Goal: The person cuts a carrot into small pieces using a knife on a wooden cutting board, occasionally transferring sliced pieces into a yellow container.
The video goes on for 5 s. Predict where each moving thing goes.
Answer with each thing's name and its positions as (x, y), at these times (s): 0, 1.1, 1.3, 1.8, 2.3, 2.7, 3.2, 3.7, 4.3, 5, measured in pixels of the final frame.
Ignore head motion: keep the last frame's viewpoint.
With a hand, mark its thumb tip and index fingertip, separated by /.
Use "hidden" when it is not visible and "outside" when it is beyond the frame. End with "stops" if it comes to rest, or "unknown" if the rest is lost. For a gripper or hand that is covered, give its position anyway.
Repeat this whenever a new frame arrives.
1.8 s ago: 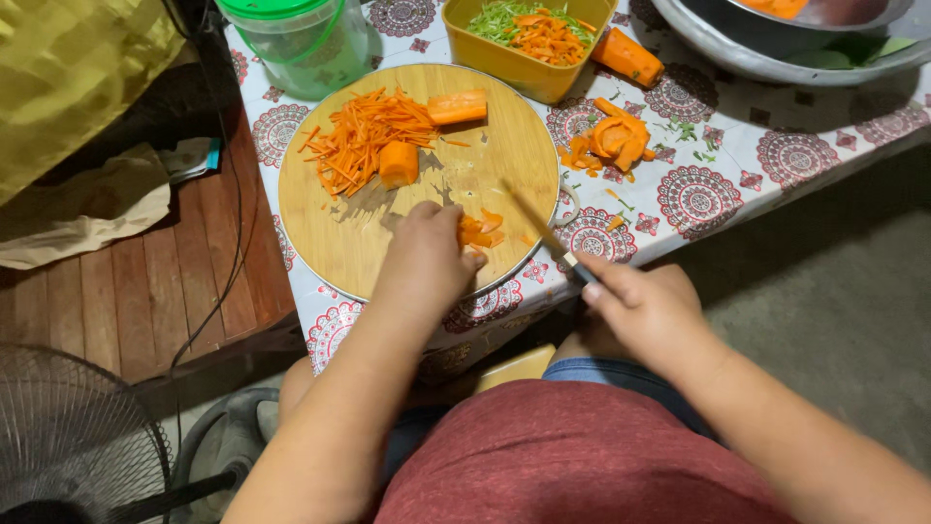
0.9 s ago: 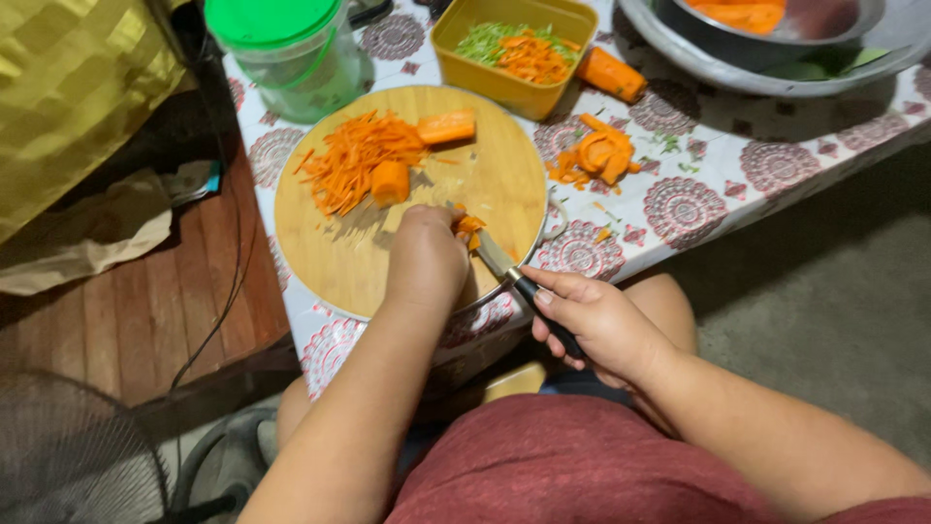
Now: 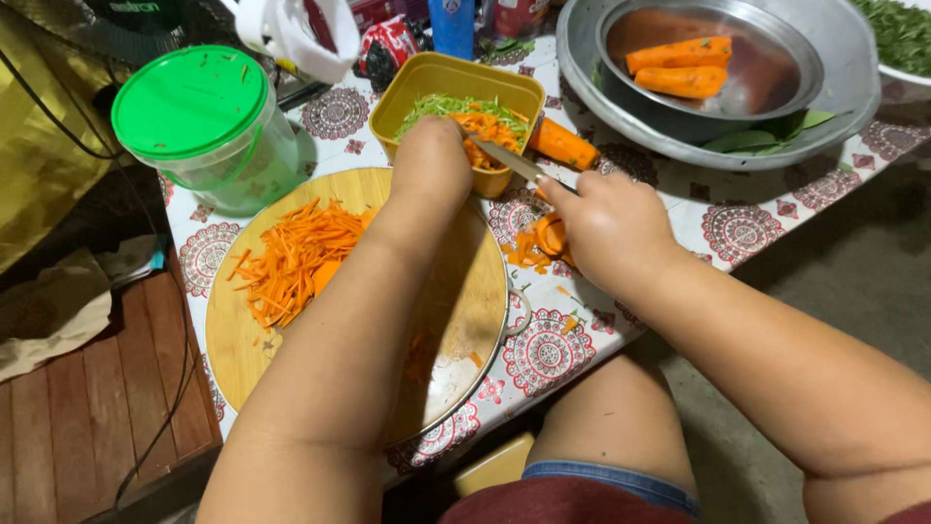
black-handled kitchen knife: (529, 170) (467, 354) (477, 327) (466, 375) (463, 377) (517, 193) (564, 197) (600, 183) (575, 192) (576, 191)
small bunch of carrot bits: (420, 357) (420, 357) (420, 357) (410, 346) (423, 324) (472, 143) hidden hidden hidden hidden
bunch of carrot slices: (548, 237) (548, 237) (548, 237) (548, 237) (548, 237) (548, 237) (548, 237) (548, 237) (564, 257) (566, 268)
left hand: (451, 146)/(457, 143) (354, 374)/(354, 356) (380, 376)/(364, 341) (398, 365)/(401, 338) (404, 343)/(414, 326) (461, 154)/(467, 138) (457, 156)/(445, 160) (530, 227)/(528, 211) (536, 243)/(541, 231) (545, 264)/(548, 242)
right hand: (574, 219)/(546, 183) (534, 379)/(499, 342) (539, 359)/(511, 327) (512, 424)/(488, 383) (505, 412)/(478, 379) (542, 236)/(525, 202) (620, 251)/(584, 210) (609, 230)/(618, 195) (595, 238)/(602, 202) (596, 237)/(603, 202)

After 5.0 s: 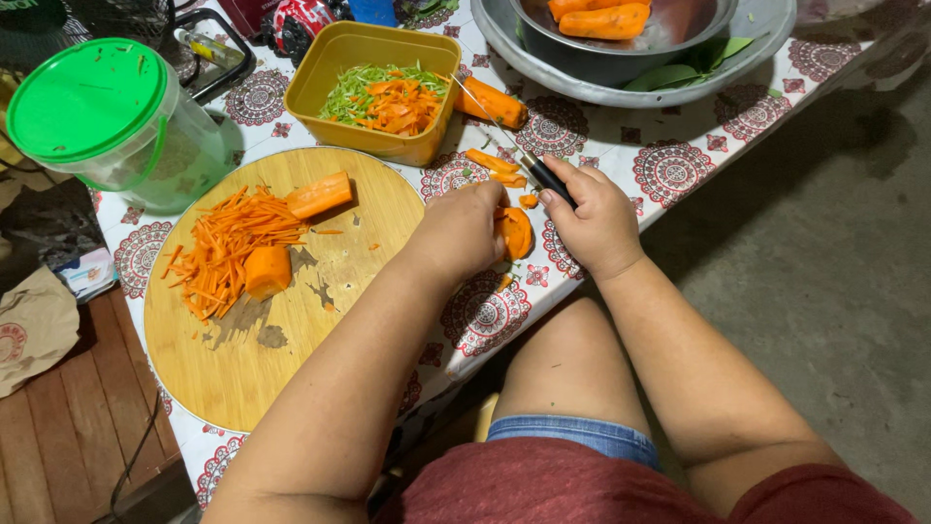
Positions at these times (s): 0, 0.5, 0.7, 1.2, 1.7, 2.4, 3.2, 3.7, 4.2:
black-handled kitchen knife: (518, 150) (518, 148) (522, 144) (435, 290) (425, 319) (423, 294) (413, 296) (397, 280) (407, 289)
bunch of carrot slices: (512, 231) (439, 222) (385, 269) (342, 312) (374, 315) (366, 290) (365, 275) stops
left hand: (497, 230)/(498, 207) (428, 221)/(418, 201) (372, 269)/(359, 252) (363, 318)/(338, 271) (365, 288)/(358, 284) (349, 257)/(345, 256) (348, 250)/(349, 245) stops
right hand: (545, 196)/(547, 159) (546, 196)/(550, 160) (549, 191)/(553, 152) (482, 335)/(468, 295) (456, 379)/(442, 320) (454, 340)/(441, 293) (448, 341)/(429, 293) (431, 320)/(412, 281) (437, 326)/(421, 288)

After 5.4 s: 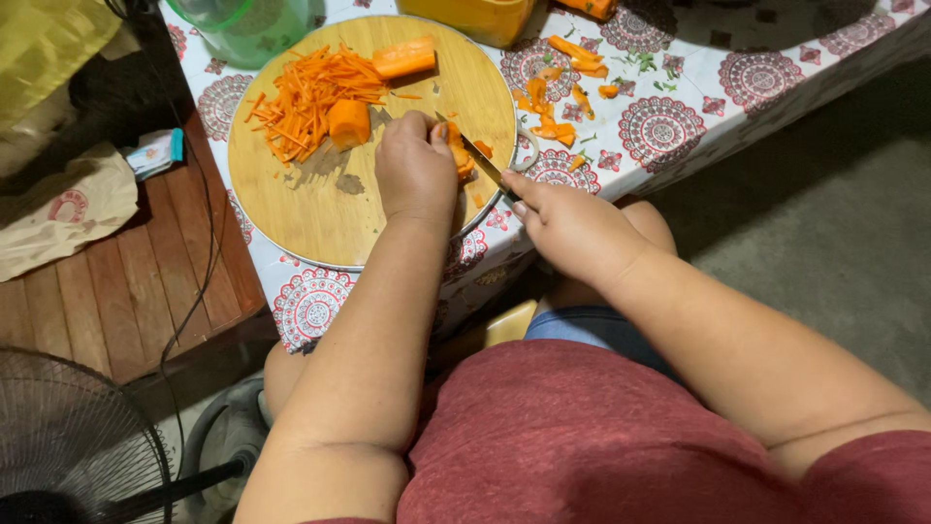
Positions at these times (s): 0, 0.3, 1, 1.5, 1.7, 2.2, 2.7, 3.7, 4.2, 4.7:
black-handled kitchen knife: (493, 173) (489, 155) (472, 159) (497, 149) (510, 145) (485, 178) (482, 180) (484, 186) (482, 181) (471, 181)
left hand: (440, 131)/(433, 134) (438, 133)/(434, 135) (439, 133)/(435, 136) (427, 131)/(423, 131) (420, 133)/(418, 132) (427, 138)/(423, 141) (427, 141)/(422, 148) (428, 137)/(419, 138) (427, 151)/(423, 149) (436, 159)/(429, 157)
right hand: (523, 210)/(503, 176) (517, 197)/(502, 159) (494, 191)/(478, 162) (520, 179)/(502, 147) (537, 168)/(519, 142) (508, 219)/(499, 176) (506, 228)/(498, 186) (509, 227)/(494, 188) (506, 228)/(494, 187) (488, 214)/(475, 173)

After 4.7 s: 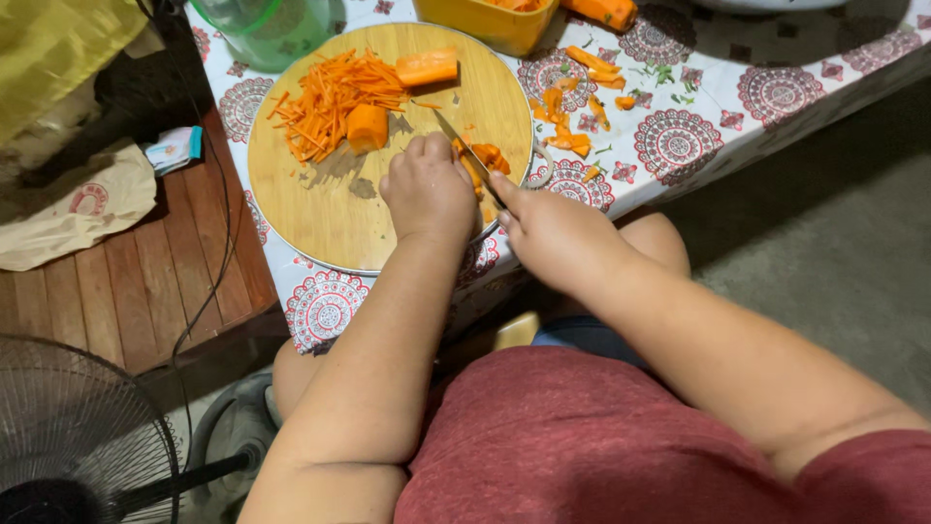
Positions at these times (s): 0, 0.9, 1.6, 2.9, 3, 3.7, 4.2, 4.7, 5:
black-handled kitchen knife: (489, 185) (502, 178) (483, 185) (529, 202) (532, 225) (501, 205) (494, 210) (478, 201) (487, 212)
bunch of carrot slices: (473, 167) (472, 166) (476, 162) (450, 176) (449, 175) (452, 174) (456, 179) (454, 176) (453, 171)
left hand: (454, 161)/(447, 158) (447, 153)/(439, 162) (448, 159)/(440, 157) (457, 197)/(428, 155) (460, 190)/(426, 150) (449, 180)/(435, 161) (444, 174)/(437, 178) stops
right hand: (505, 219)/(493, 177) (521, 218)/(509, 176) (502, 217)/(488, 179) (555, 244)/(543, 203) (561, 264)/(551, 224) (521, 248)/(509, 206) (519, 254)/(507, 211) (500, 241)/(486, 202) (511, 256)/(494, 213)

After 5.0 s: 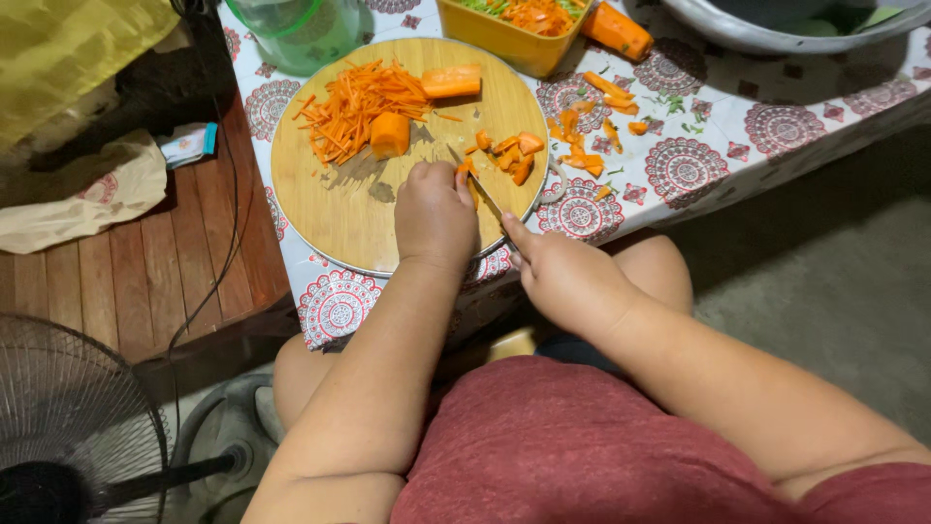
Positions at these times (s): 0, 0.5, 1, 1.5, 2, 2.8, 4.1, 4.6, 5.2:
black-handled kitchen knife: (498, 215) (505, 201) (504, 211) (494, 205) (483, 194) (505, 188) (664, 41) (663, 32) (661, 41)
left hand: (461, 177)/(455, 183) (459, 180)/(452, 186) (455, 175)/(448, 181) (456, 176)/(450, 182) (459, 176)/(451, 183) (457, 165)/(439, 152) outside outside outside
right hand: (518, 258)/(503, 217) (526, 244)/(514, 204) (530, 254)/(514, 213) (518, 251)/(504, 209) (506, 238)/(492, 199) (520, 223)/(515, 180) (656, 90)/(676, 50) stops

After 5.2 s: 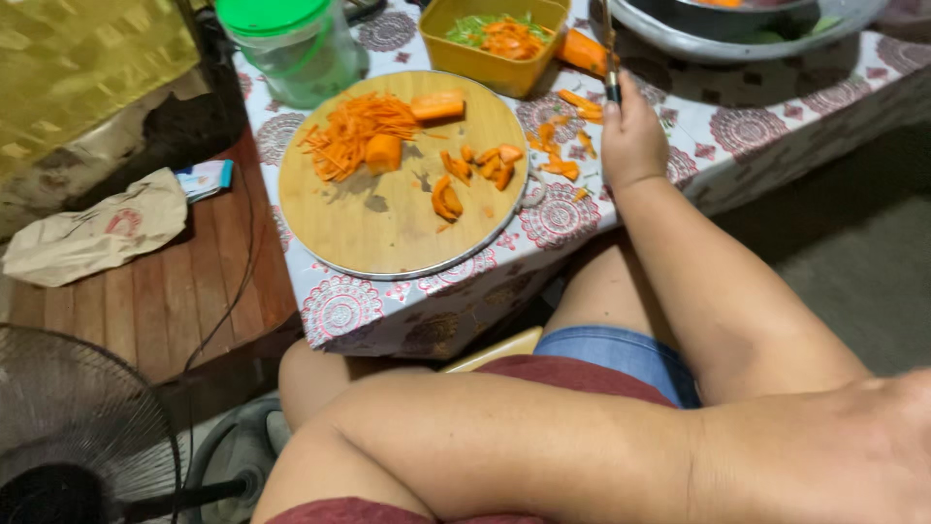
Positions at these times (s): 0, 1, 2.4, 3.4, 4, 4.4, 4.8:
black-handled kitchen knife: (612, 65) (603, 77) (484, 231) (476, 224) (477, 221) (478, 225) (468, 223)
left hand: outside (841, 414)/(890, 351) (442, 203)/(432, 196) (440, 202)/(435, 195) (438, 207)/(431, 206) stops
right hand: (609, 106)/(622, 72) (602, 112)/(615, 77) (505, 272)/(494, 231) (501, 256)/(485, 224) (502, 261)/(488, 225) (501, 261)/(487, 228) (490, 255)/(475, 224)

